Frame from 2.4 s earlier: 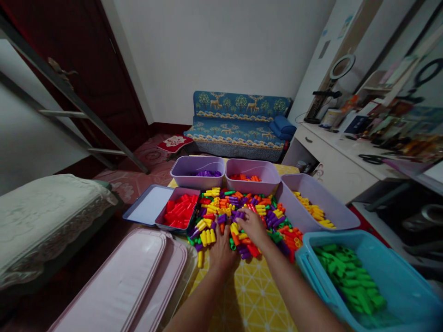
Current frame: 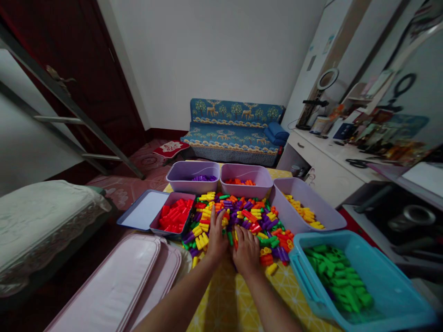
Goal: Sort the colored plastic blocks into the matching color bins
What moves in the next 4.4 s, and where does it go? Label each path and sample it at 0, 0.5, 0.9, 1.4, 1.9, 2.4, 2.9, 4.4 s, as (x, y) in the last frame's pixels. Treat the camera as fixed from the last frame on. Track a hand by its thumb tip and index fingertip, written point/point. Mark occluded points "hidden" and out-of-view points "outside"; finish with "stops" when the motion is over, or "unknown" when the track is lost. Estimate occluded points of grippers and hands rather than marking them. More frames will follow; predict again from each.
yellow plastic block: hidden hidden hidden (235, 236) (236, 234) (236, 234) (244, 222) (269, 206)
left hand: (222, 230)/(225, 210) (231, 218)/(224, 210) (228, 240)/(227, 231) (228, 252)/(229, 237) (225, 240)/(225, 219) stops
right hand: (237, 242)/(235, 226) (236, 241)/(236, 226) (235, 239)/(237, 227) (234, 239)/(237, 227) (233, 239)/(240, 229) (240, 243)/(239, 236) (242, 226)/(241, 226) (267, 206)/(266, 208)

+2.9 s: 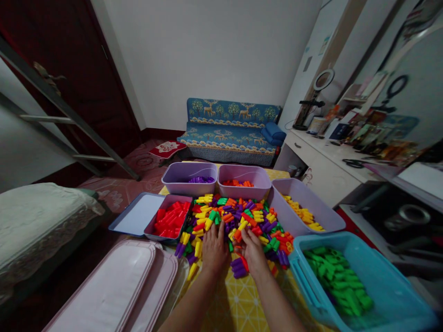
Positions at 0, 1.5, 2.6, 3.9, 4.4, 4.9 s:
yellow plastic block: (242, 225) (267, 208) hidden hidden hidden hidden
orange plastic block: (228, 219) (228, 219) (229, 216) (228, 213) (217, 210) (246, 189)
left hand: (222, 241)/(222, 222) (221, 242)/(223, 221) (222, 241)/(222, 222) (224, 244)/(222, 224) (217, 220)/(220, 211) (223, 242)/(223, 227)
right hand: (241, 230)/(240, 229) (266, 208)/(265, 210) (234, 220)/(228, 214) (226, 215)/(221, 212) (200, 227)/(193, 219) (247, 187)/(244, 188)

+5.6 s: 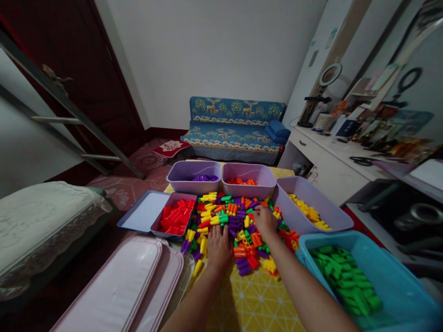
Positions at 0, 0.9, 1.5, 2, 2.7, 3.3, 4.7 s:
right hand: (256, 211)/(254, 208) (265, 217)/(268, 216) (267, 222)/(263, 217) (239, 220)/(238, 212) (235, 229)/(232, 221) (237, 222)/(235, 219) (265, 232)/(275, 226)

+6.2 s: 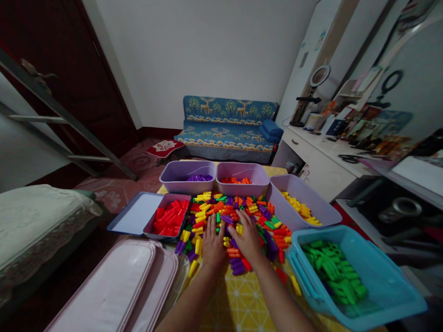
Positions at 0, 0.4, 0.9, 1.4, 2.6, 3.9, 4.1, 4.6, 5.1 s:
yellow plastic block: hidden hidden (254, 217) (256, 227) (298, 198) hidden hidden hidden hidden
right hand: (231, 228)/(235, 212) (240, 242)/(237, 227) (246, 227)/(243, 217) (255, 231)/(253, 219) (296, 201)/(300, 204) (232, 288)/(224, 266) (241, 253)/(237, 236) (238, 232)/(236, 221) (237, 233)/(234, 222)

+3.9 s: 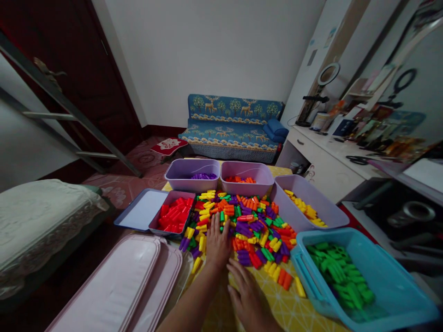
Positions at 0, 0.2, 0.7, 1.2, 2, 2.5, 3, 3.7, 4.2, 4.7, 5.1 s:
red plastic block: (204, 222) (204, 222) (204, 222) (204, 222) hidden hidden (179, 204) hidden hidden hidden hidden
left hand: (227, 236)/(228, 220) (226, 237)/(228, 220) (225, 238)/(229, 219) (226, 240)/(231, 222) (198, 222)/(203, 219) (202, 221)/(203, 223) (181, 203)/(179, 210) (173, 206)/(174, 204) (202, 211)/(207, 206) (202, 212)/(205, 214) (201, 208)/(203, 207)
right hand: (235, 287)/(227, 264) (244, 252)/(241, 235) (241, 231)/(239, 220) (240, 232)/(237, 221) (240, 234)/(237, 225) stops

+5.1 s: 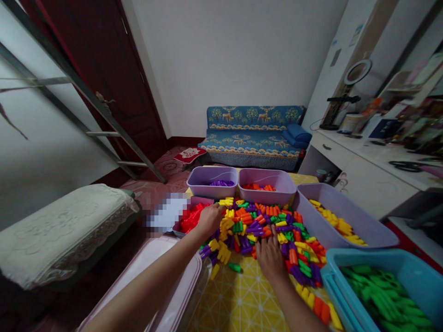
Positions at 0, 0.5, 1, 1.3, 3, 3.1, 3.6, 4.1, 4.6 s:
left hand: (221, 214)/(222, 213) (199, 210)/(205, 202) (192, 226)/(199, 212) (194, 216)/(197, 212) (238, 202)/(238, 204) (240, 203)/(239, 206) (239, 204)/(238, 208) (238, 204)/(238, 212) (246, 213)/(240, 214)
right hand: (259, 244)/(256, 236) (259, 244)/(256, 234) (258, 243)/(256, 233) (260, 242)/(257, 233) (260, 242)/(260, 232) (261, 242)/(260, 231) stops

